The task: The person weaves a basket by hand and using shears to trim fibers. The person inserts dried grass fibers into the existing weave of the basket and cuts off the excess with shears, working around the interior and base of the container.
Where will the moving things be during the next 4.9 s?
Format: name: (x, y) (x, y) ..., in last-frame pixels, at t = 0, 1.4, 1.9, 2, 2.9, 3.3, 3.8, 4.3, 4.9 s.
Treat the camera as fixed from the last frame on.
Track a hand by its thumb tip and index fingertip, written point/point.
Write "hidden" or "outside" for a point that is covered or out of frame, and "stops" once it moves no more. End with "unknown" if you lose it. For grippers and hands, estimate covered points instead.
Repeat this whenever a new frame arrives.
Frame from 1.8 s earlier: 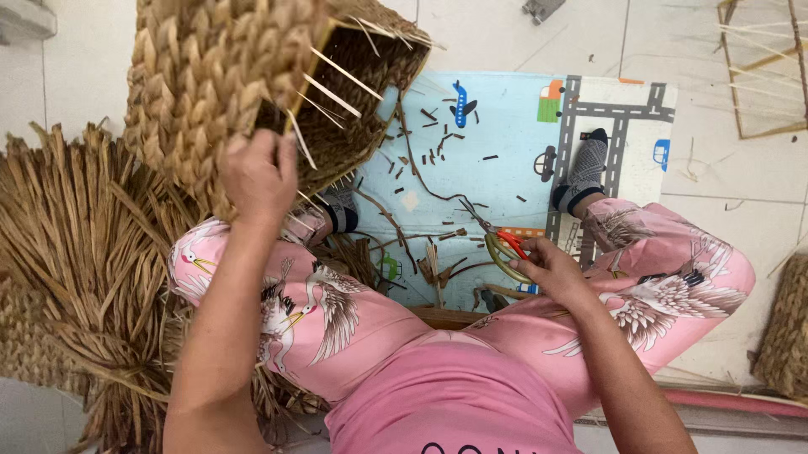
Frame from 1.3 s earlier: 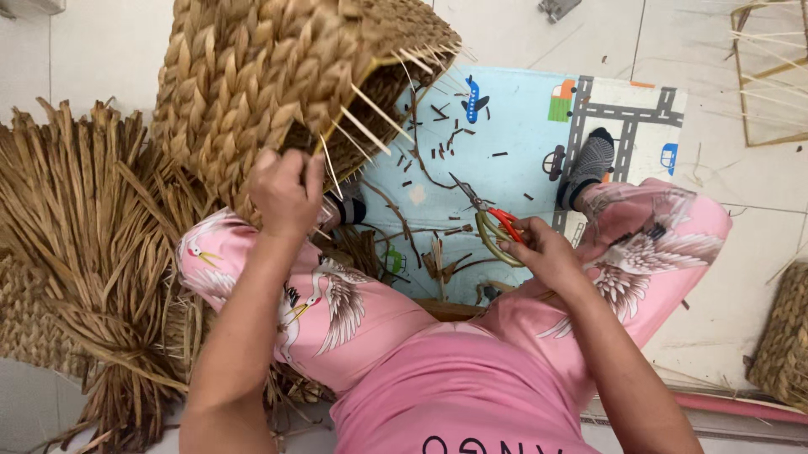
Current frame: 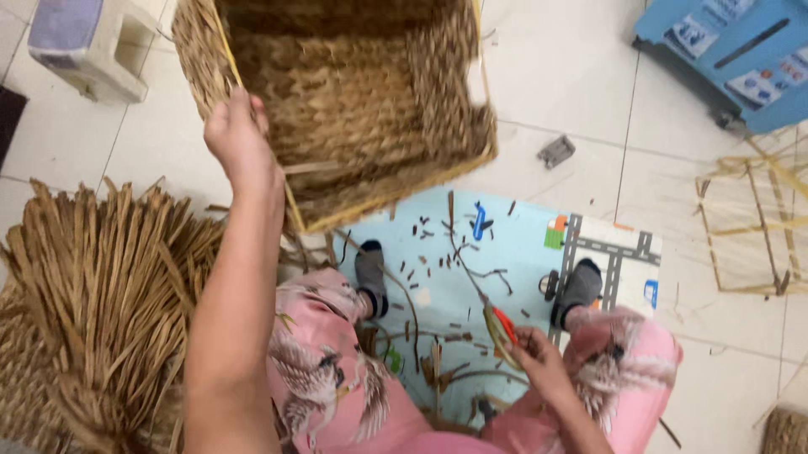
finished woven basket: (341, 91) hidden hidden hidden (198, 317) stops
red and green handled shears: (494, 318) (575, 402) hidden hidden hidden hidden hidden hidden hidden
large tied bundle of dried grass: (101, 315) (101, 315) (101, 315) (101, 315) (101, 315) (101, 315) (101, 315) (101, 315) (123, 401)
small bundle of dried grass: (187, 271) (187, 271) (187, 271) (187, 271) (187, 271) (243, 381) outside outside outside
left hand: (235, 89)/(251, 108) (379, 256)/(381, 251) (354, 273)/(354, 262) (338, 300)/(336, 286) outside (263, 444)/(179, 433) outside outside outside
right hand: (511, 349)/(512, 334) (568, 407)/(581, 408) (543, 388)/(547, 387) (551, 364)/(551, 361) (434, 446)/(430, 440) outside outside outside outside

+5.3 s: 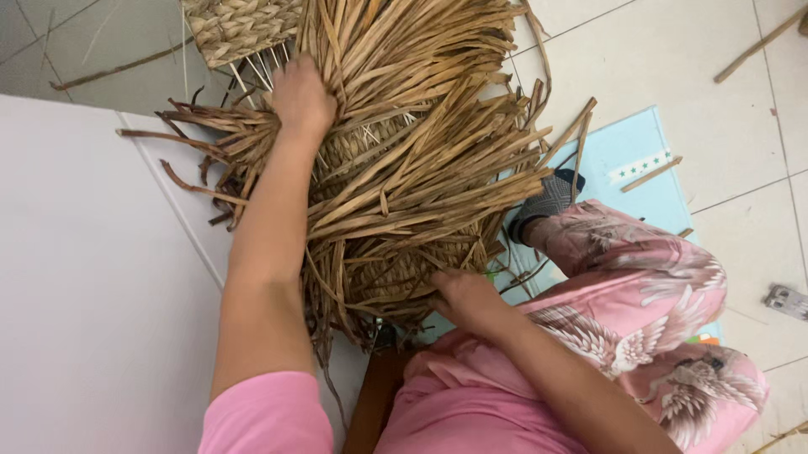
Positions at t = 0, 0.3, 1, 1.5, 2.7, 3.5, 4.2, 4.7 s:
large tied bundle of dried grass: (347, 76) (360, 91) (398, 124) stops
yellow basket frame with woven base: (240, 25) (240, 25) (240, 25) (240, 25) outside outside (794, 335) (678, 305)
left hand: (326, 96)/(300, 51) (330, 99)/(328, 83) (287, 42)/(280, 65) (174, 77)/(187, 101) outside outside (757, 133)/(725, 140) (638, 104)/(619, 142)
right hand: (433, 306)/(434, 284) (431, 299)/(439, 281) (424, 297)/(426, 277) (427, 307)/(435, 292) (432, 259)/(442, 249) (782, 343)/(791, 333) outside outside

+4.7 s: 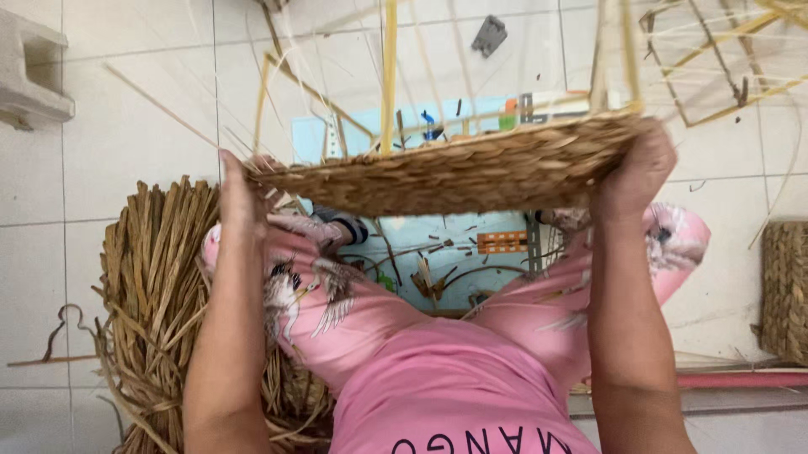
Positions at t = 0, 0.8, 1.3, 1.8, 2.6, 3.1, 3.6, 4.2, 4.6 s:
red and green handled shears: hidden (551, 283) (529, 302) (517, 312) (605, 285) (621, 390) (507, 290) (479, 278) (476, 278)
yellow basket frame with woven base: (448, 164) (429, 183) (438, 203) (449, 215) (458, 191) (403, 201) (386, 201) stops
left hand: (227, 153)/(270, 164) (267, 281)/(266, 284) (278, 322)/(279, 313) (336, 285)/(339, 260) (483, 318)/(504, 286) (461, 330)/(464, 317) (426, 241)/(440, 228) (435, 241)/(439, 240) (410, 229)/(417, 221)
right hand: (653, 133)/(621, 134) (596, 237)/(574, 214) (543, 278)/(542, 280) (504, 322)/(526, 320) (590, 293)/(587, 297) (649, 428)/(628, 382) (505, 336)/(532, 291) (491, 315)/(506, 272) (489, 313)/(498, 276)

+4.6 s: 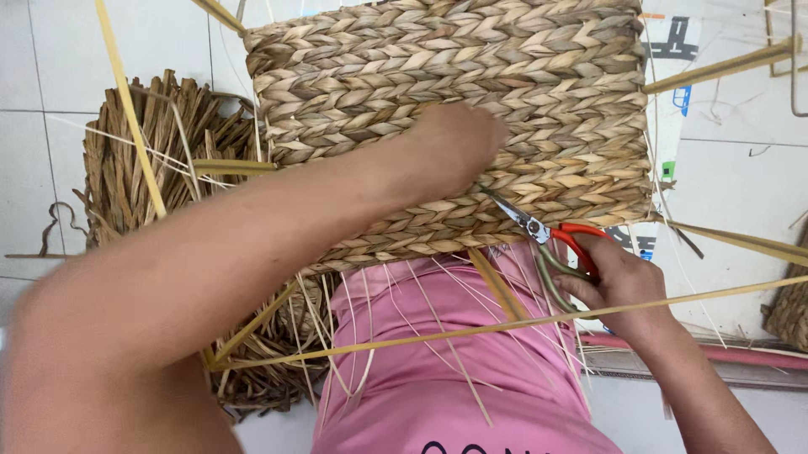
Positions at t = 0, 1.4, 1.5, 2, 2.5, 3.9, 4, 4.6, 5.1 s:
red and green handled shears: (545, 236) (493, 225) (495, 227) (491, 224) (491, 220) (477, 189) (474, 183) (441, 168) (446, 165)
left hand: (472, 168)/(481, 156) (425, 200)/(431, 195) (428, 198)/(434, 193) (428, 183)/(430, 181) (431, 174)/(435, 166) (99, 74)/(91, 69) outside/(31, 147) (359, 154)/(356, 144) (363, 155)/(368, 147)
right hand: (555, 280)/(573, 235) (514, 259)/(527, 213) (513, 261)/(527, 216) (510, 262)/(524, 217) (507, 254)/(525, 213) (485, 239)/(504, 180) (488, 230)/(503, 172) (470, 204)/(476, 144) (482, 195)/(476, 142)

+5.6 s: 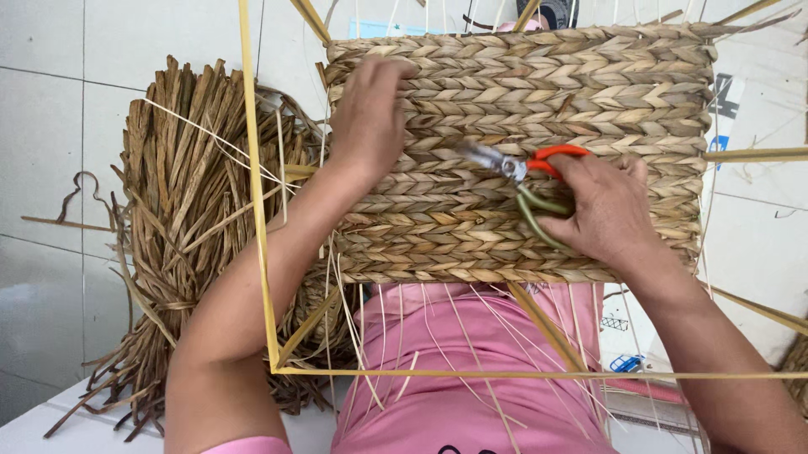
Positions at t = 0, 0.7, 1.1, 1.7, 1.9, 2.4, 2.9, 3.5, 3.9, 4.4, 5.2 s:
red and green handled shears: (520, 172) (498, 131) (511, 147) (687, 147) (701, 152) (688, 134) (726, 193) (668, 309) (629, 328) (597, 318) (588, 295)
yellow basket frame with woven base: (518, 154) (522, 158) (523, 157) (520, 164) (519, 164) (516, 163) (519, 157) (536, 161) (535, 158) (530, 166) (534, 167)
left hand: (390, 108)/(412, 73) (428, 68)/(429, 73) (432, 65)/(435, 47) (506, 148)/(517, 116) (500, 151)/(511, 117) (502, 153)/(512, 119) (511, 156)/(522, 115) (530, 205)/(543, 197) (554, 258)/(571, 251) (557, 265)/(558, 254) (417, 204)/(420, 185)
right hand: (533, 221)/(550, 165) (516, 190)/(533, 133) (533, 207)/(543, 157) (651, 209)/(712, 180) (654, 214)/(721, 179) (649, 193)/(712, 157) (688, 257)/(715, 227) (646, 373)/(700, 334) (621, 391)/(665, 338) (610, 376)/(632, 334) (595, 360)/(630, 305)

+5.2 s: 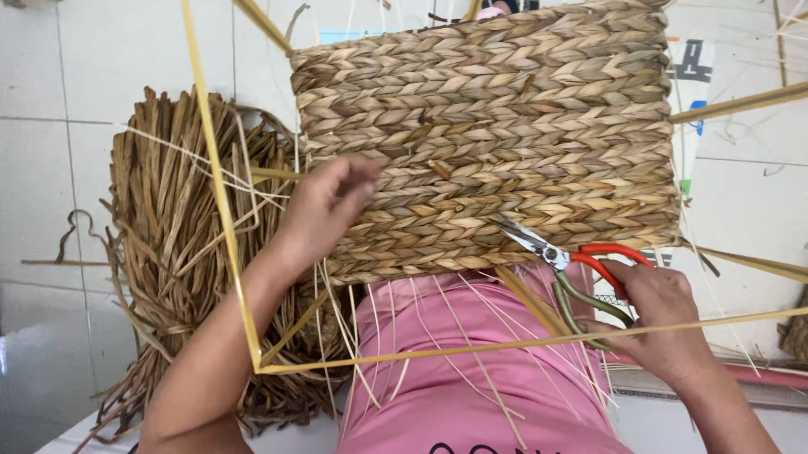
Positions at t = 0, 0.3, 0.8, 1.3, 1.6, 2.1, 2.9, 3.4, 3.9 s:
red and green handled shears: (563, 262) (490, 234) (447, 221) (518, 189) (669, 282) (640, 265) (609, 247) stops
yellow basket frame with woven base: (486, 141) (474, 140) (469, 136) (480, 140) (490, 142) (518, 146) (531, 146) (479, 130) (491, 93)
left hand: (377, 193)/(379, 175) (362, 244)/(357, 228) (352, 230)/(357, 217) (338, 207)/(341, 200) (335, 221)/(347, 206) (348, 226)/(352, 209) (343, 283)/(347, 260) (253, 338)/(285, 290) (204, 219)/(251, 194)
right hand: (581, 327)/(608, 267) (538, 276)/(536, 215) (499, 246)/(481, 199) (551, 250)/(555, 202) (709, 335)/(712, 295) (638, 312)/(631, 314) (793, 268)/(761, 234) outside/(776, 215) outside

